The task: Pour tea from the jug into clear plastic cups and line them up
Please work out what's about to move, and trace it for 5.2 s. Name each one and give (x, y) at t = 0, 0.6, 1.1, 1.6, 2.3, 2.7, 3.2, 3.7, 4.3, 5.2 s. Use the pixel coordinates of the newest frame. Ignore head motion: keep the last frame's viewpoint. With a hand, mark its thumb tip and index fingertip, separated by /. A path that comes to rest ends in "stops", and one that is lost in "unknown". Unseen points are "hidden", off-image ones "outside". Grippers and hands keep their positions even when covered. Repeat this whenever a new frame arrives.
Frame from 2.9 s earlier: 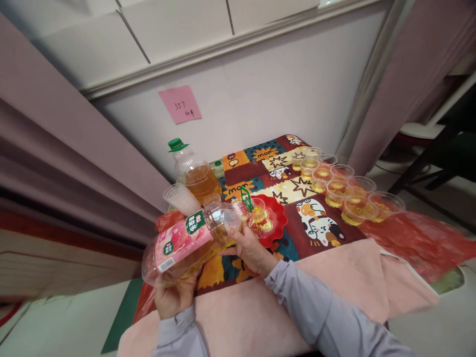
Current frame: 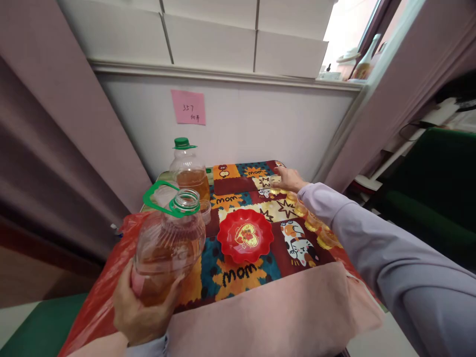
clear tea jug with pink label and green handle: (168, 253) (166, 254) (169, 249) (175, 249) (178, 246) (182, 243) (183, 248) (191, 251) (197, 247) (189, 245)
clear plastic cup: hidden hidden hidden hidden (236, 194) (251, 228) stops
left hand: (181, 271)/(132, 255) (181, 274)/(141, 256) (179, 274)/(126, 264) (183, 273)/(132, 266) (185, 271)/(136, 264) (188, 268)/(139, 262) (192, 272)/(142, 262) (181, 288)/(148, 263) (162, 264)/(161, 255) (151, 262)/(151, 246)
right hand: (272, 184)/(272, 170) (270, 186)/(274, 176) (230, 192)/(228, 192) (205, 215)/(205, 218) (234, 204)/(232, 206) (251, 229)/(249, 232) (238, 231)/(241, 216) (219, 256)/(218, 217) (222, 261)/(222, 221) (227, 246)/(227, 211)

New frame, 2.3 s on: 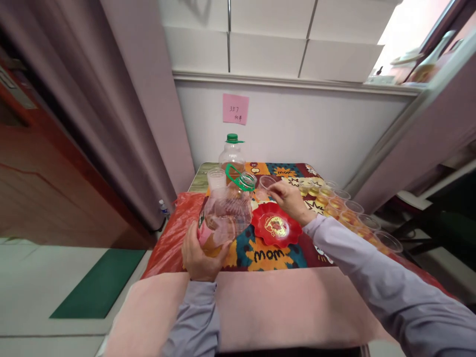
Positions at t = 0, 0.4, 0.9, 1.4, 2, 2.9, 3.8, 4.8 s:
clear tea jug with pink label and green handle: (224, 217) (227, 215) (228, 219) (236, 221) (238, 221) (234, 217) (224, 222) (218, 223)
clear plastic cup: (268, 186) (276, 220) stops
left hand: (226, 238)/(196, 222) (230, 235)/(198, 222) (233, 239)/(200, 222) (228, 246)/(204, 224) (210, 229)/(208, 223) (206, 224)/(203, 213) (199, 222)/(200, 212) (198, 223)/(199, 213)
right hand: (270, 192)/(267, 195) (280, 218)/(278, 221) (274, 213)/(276, 203) (263, 226)/(256, 201) (264, 231)/(259, 205) (269, 220)/(263, 197) (260, 225)/(256, 203) unknown

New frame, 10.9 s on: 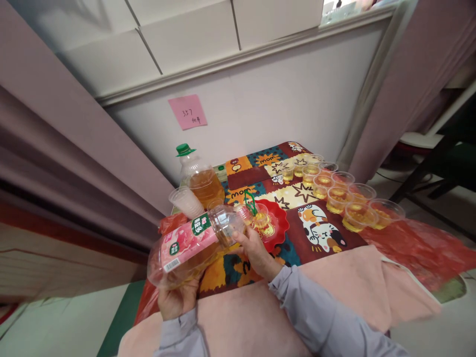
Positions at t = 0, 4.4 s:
clear tea jug with pink label and green handle: (195, 243) (190, 253)
left hand: (173, 266)/(170, 243) (200, 267)/(143, 223)
right hand: (231, 231)/(228, 223) (181, 265)/(210, 219)

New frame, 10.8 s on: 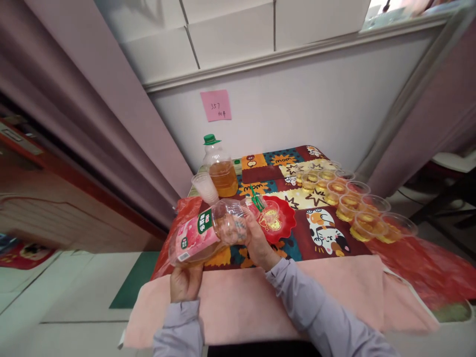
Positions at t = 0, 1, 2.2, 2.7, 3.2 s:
right hand: (245, 215)/(238, 207) (252, 208)/(233, 212) (255, 206)/(235, 210) stops

